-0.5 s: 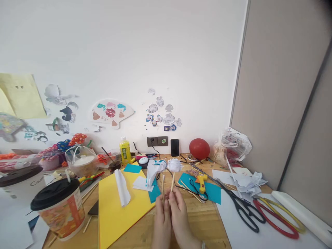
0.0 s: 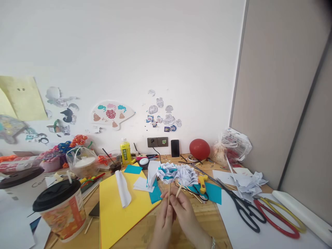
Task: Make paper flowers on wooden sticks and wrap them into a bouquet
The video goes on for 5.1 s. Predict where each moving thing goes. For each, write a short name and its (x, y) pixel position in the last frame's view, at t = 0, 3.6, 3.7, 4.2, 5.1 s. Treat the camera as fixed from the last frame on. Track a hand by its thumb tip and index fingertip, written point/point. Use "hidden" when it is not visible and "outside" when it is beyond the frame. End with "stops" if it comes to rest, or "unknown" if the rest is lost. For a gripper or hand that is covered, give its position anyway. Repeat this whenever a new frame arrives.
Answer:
bunch of paper flowers on wooden sticks: (176, 177) (149, 161) (151, 159) (157, 162) (172, 165)
black pipe cleaner: hidden (179, 157) (183, 164) (155, 188) (166, 192)
left hand: (172, 205)/(172, 196) (150, 184)/(156, 191) (151, 185)/(158, 190) (159, 189)/(160, 189) (165, 190)/(166, 197)
right hand: (171, 195)/(164, 197) (177, 157)/(175, 159) (183, 164)/(179, 167) (165, 192)/(162, 197) (166, 190)/(163, 194)

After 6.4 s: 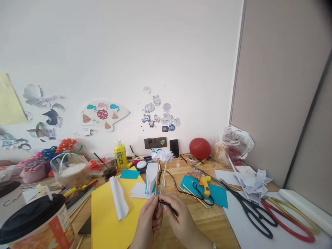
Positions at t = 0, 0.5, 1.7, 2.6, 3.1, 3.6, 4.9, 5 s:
bunch of paper flowers on wooden sticks: (162, 165) (173, 167) (166, 167) (175, 169) (170, 168) stops
black pipe cleaner: (169, 206) (171, 196) (157, 201) (164, 198) (163, 201) stops
left hand: (158, 196)/(157, 209) (165, 200)/(164, 199) (158, 197)/(161, 201) (167, 201)/(169, 207) (161, 202)/(160, 196) (164, 199)/(165, 209) (163, 202)/(164, 208) (162, 202)/(164, 210)
right hand: (165, 207)/(157, 198) (169, 195)/(167, 194) (163, 205)/(157, 204) (168, 202)/(164, 200) (166, 214)/(159, 213) (165, 217)/(158, 218) (165, 208)/(167, 215) (164, 207)/(166, 215)

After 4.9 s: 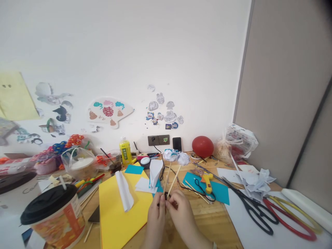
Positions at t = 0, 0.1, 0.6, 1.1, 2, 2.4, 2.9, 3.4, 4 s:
bunch of paper flowers on wooden sticks: (175, 165) (175, 165) (173, 164) (174, 165) (175, 164) (175, 165) (171, 163) (167, 161) (176, 167)
black pipe cleaner: (167, 196) (166, 195) (166, 194) (166, 196) (165, 198) (165, 198) (163, 202) (161, 201) (165, 194)
left hand: (166, 196)/(167, 201) (165, 196)/(167, 202) (164, 195)/(166, 199) (165, 196)/(167, 202) (165, 195)/(167, 200) (163, 196)/(166, 201) (160, 194)/(165, 196) (158, 191)/(163, 201) (166, 198)/(167, 193)
right hand: (168, 201)/(170, 208) (167, 201)/(169, 208) (167, 200)/(163, 198) (168, 199)/(163, 199) (165, 197)/(165, 201) (165, 198)/(166, 203) (167, 201)/(161, 196) (169, 200)/(166, 203) (172, 194)/(171, 199)

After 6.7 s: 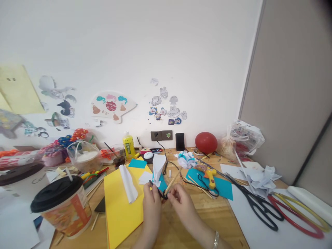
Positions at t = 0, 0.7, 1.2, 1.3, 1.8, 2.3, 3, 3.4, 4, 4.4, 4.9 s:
bunch of paper flowers on wooden sticks: (183, 166) (181, 168) (177, 163) (178, 163) (182, 162) (185, 165) (186, 165) (184, 165) (181, 162) stops
black pipe cleaner: (161, 194) (160, 197) (167, 194) (168, 192) (168, 192) (163, 192) (162, 193) (160, 187) (161, 184) (158, 188) (158, 185)
left hand: (157, 184)/(156, 187) (155, 184)/(154, 189) (166, 186)/(167, 195) (165, 184)/(169, 194) (175, 190)/(170, 188) (168, 189)/(171, 192) (167, 189)/(168, 189) (162, 186)/(164, 187) (164, 185)/(165, 190) (165, 184)/(165, 191) (164, 181)/(163, 187)
right hand: (168, 192)/(170, 197) (165, 200)/(172, 210) (171, 190)/(177, 200) (173, 189)/(178, 199) (178, 186)/(181, 197) (175, 193)/(174, 203) (174, 193)/(174, 205) (172, 196)/(172, 207) (171, 196)/(170, 205) (169, 197)/(169, 208) (167, 198)/(171, 210)

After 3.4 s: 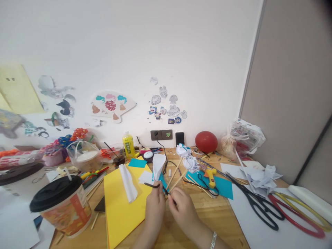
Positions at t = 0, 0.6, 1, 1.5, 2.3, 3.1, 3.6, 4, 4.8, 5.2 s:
bunch of paper flowers on wooden sticks: (184, 164) (181, 161) (181, 162) (179, 161) (196, 158) (188, 155) (184, 154) (187, 159) (186, 156) (189, 158)
black pipe cleaner: (160, 186) (160, 183) (157, 187) (158, 185) (172, 198) (173, 203) (169, 194) (159, 193) (157, 190) (159, 188)
left hand: (161, 185)/(164, 187) (163, 184)/(165, 190) (165, 183)/(164, 190) (163, 180)/(162, 186) (174, 194)/(175, 194) (176, 190)/(175, 198) (174, 192)/(173, 187) (166, 184)/(164, 198) (170, 186)/(166, 193) (170, 188)/(168, 195)
right hand: (172, 195)/(171, 206) (170, 195)/(170, 205) (169, 196)/(169, 207) (167, 198)/(170, 209) (180, 177)/(176, 183) (174, 184)/(172, 190) (176, 186)/(174, 192) (171, 196)/(172, 206) (170, 192)/(167, 188) (169, 193)/(169, 191)

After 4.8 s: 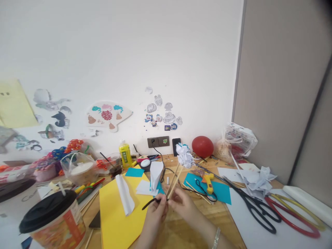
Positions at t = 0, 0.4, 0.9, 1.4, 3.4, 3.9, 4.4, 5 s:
bunch of paper flowers on wooden sticks: (182, 163) (186, 165) (187, 164) (182, 164) (157, 208) (163, 192) (167, 185) (171, 177)
black pipe cleaner: (155, 200) (156, 197) (157, 195) (161, 214) hidden hidden hidden (148, 211)
left hand: (168, 195)/(164, 203) (167, 197)/(166, 205) (169, 198)/(166, 206) (172, 202)/(171, 208) unknown
right hand: (167, 201)/(165, 197) (167, 202)/(167, 200) (171, 196)/(168, 191) (173, 188)/(168, 195) (172, 212)/(159, 177) (154, 187)/(157, 173) (162, 175)/(165, 170) (168, 164)/(169, 165)

